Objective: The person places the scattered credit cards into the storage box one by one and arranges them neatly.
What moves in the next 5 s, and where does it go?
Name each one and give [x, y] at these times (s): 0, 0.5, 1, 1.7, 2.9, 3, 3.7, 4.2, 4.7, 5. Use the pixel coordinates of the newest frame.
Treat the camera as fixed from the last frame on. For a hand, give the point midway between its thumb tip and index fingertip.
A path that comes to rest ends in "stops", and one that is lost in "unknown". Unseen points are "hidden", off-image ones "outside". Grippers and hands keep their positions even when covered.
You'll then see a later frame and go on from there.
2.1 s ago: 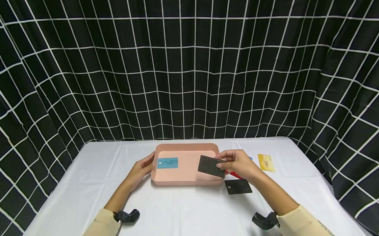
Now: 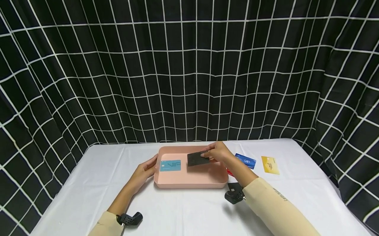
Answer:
black card: [198, 159] [195, 161] [194, 162] [193, 163] stops
right hand: [209, 151] [206, 152] [205, 153] [204, 153] [203, 149] [203, 148] [204, 149] [207, 146] [210, 152] [215, 156]

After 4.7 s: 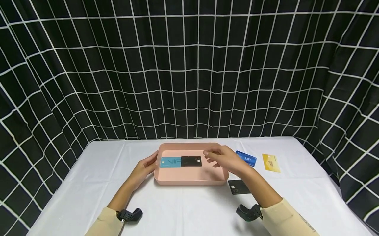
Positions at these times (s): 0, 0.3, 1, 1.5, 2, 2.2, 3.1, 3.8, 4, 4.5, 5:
right hand: [211, 149] [216, 153] [232, 161] [240, 170] [242, 173] [243, 173] [248, 178] [249, 180] stops

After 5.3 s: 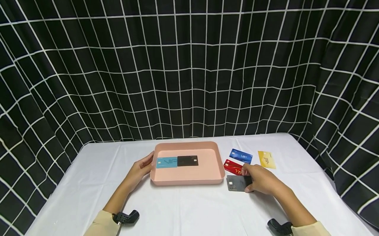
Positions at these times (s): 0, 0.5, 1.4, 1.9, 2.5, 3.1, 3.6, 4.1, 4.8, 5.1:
black VIP card: [240, 183] [241, 183] [241, 176] [237, 170] [228, 163] [216, 156] [209, 153] [204, 153] [200, 155] [200, 156]
right hand: [247, 178] [249, 174] [249, 166] [246, 160] [237, 153] [226, 147] [219, 144] [214, 145] [212, 146] [211, 146]

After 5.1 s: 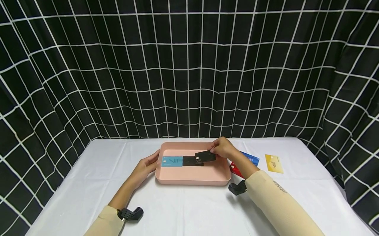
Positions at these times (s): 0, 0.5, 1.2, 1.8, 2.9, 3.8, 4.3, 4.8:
right hand: [217, 147] [217, 148] [217, 148] [218, 150] [216, 143] [234, 148] [244, 151] [254, 152]

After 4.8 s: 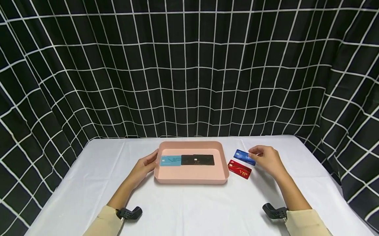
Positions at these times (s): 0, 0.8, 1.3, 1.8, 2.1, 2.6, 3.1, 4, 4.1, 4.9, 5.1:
yellow VIP card: [272, 161] [272, 161] [271, 160] [271, 161] [270, 161] [268, 162] [268, 162] [269, 162] [269, 161] [271, 154] [270, 153]
right hand: [252, 150] [270, 155] [275, 159] [275, 161] [275, 162] [275, 162] [274, 162] [277, 159] [278, 159] [278, 150] [277, 149]

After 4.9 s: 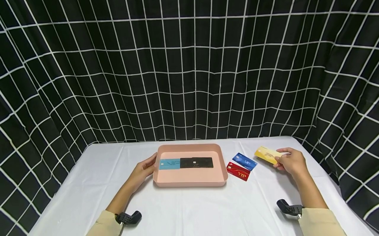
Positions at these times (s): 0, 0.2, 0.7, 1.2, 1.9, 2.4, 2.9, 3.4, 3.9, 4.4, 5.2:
yellow VIP card: [268, 155] [267, 154] [260, 154] [249, 152] [232, 156] [222, 160] [213, 161] [204, 164] [195, 166] [187, 169] [178, 172]
right hand: [276, 151] [275, 150] [268, 149] [258, 146] [242, 149] [233, 153] [225, 153] [218, 157] [210, 158] [201, 161] [193, 163]

